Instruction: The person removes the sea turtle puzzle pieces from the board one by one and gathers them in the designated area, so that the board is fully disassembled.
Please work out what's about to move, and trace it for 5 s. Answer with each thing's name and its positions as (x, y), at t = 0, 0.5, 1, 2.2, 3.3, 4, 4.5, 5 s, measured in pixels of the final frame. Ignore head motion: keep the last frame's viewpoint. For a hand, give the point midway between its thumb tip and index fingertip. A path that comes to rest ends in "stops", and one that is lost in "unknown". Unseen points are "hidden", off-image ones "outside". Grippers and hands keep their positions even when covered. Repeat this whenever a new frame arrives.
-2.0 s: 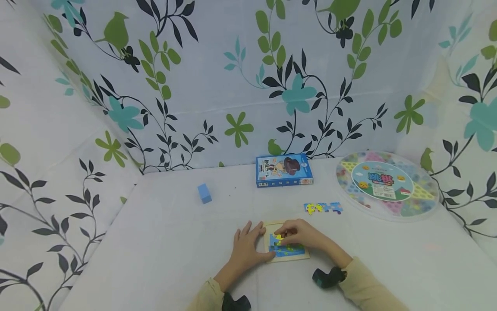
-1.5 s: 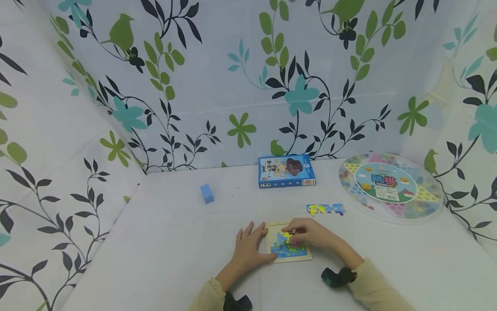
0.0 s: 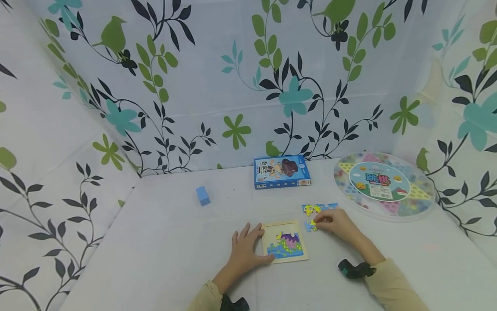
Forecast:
right hand: (310, 223) (310, 221) (309, 222) (307, 225) (281, 224) (278, 234) stops

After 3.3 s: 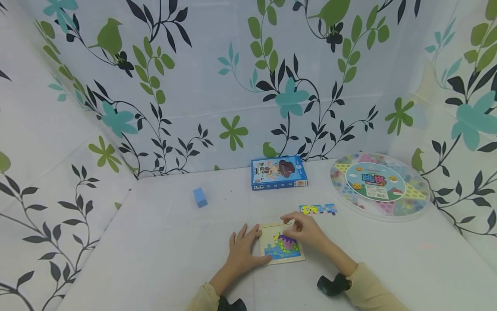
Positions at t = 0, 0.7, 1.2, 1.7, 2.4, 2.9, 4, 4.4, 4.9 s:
yellow, green and purple puzzle piece: (280, 238) (281, 239) (281, 237) (280, 237) (279, 238) (280, 237) (315, 222) (319, 224) (321, 224)
right hand: (278, 225) (275, 235) (275, 237) (275, 237) (275, 238) (277, 236) (314, 222) (319, 222) (321, 222)

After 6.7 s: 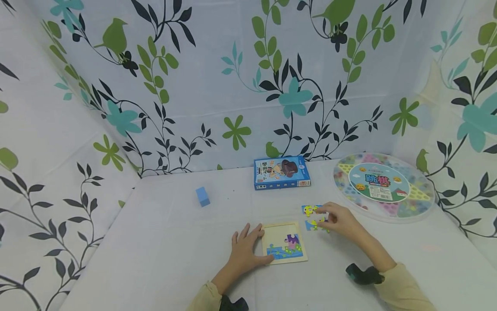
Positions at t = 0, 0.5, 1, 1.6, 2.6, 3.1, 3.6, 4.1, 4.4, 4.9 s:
purple and pink puzzle piece: (292, 238) (292, 238) (292, 238) (293, 240) (292, 240) (293, 239) (294, 233) (329, 215) (339, 217) (340, 221)
right hand: (312, 218) (303, 223) (294, 233) (291, 241) (291, 240) (291, 238) (293, 233) (328, 218) (338, 219) (339, 222)

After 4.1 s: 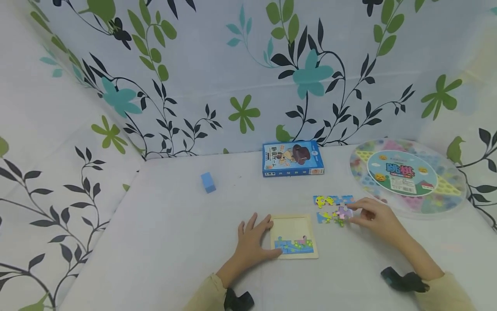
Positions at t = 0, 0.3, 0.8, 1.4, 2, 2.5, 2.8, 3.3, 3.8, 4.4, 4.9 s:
purple and pink puzzle piece: (345, 212) (355, 213) (356, 217) stops
right hand: (343, 214) (353, 216) (355, 218) (354, 216) (324, 215) (284, 233) (280, 241) stops

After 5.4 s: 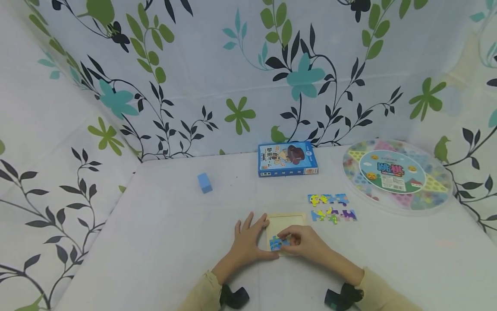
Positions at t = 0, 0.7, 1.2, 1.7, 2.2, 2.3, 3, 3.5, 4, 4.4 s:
blue corner puzzle piece: (276, 244) (279, 247) (300, 238) (322, 236) stops
right hand: (275, 242) (277, 244) (299, 236) (321, 236) (321, 237) (321, 237) (321, 233) (302, 229) (286, 238) (284, 244)

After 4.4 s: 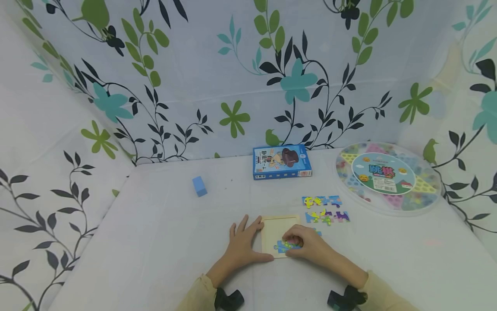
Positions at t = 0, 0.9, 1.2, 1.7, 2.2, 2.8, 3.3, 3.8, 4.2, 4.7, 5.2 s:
blue and green puzzle piece: (283, 246) (284, 247) (283, 246) (283, 247) (289, 244) (316, 233) (332, 231) stops
right hand: (279, 245) (277, 246) (279, 244) (279, 246) (285, 241) (312, 233) (328, 231) (329, 235) stops

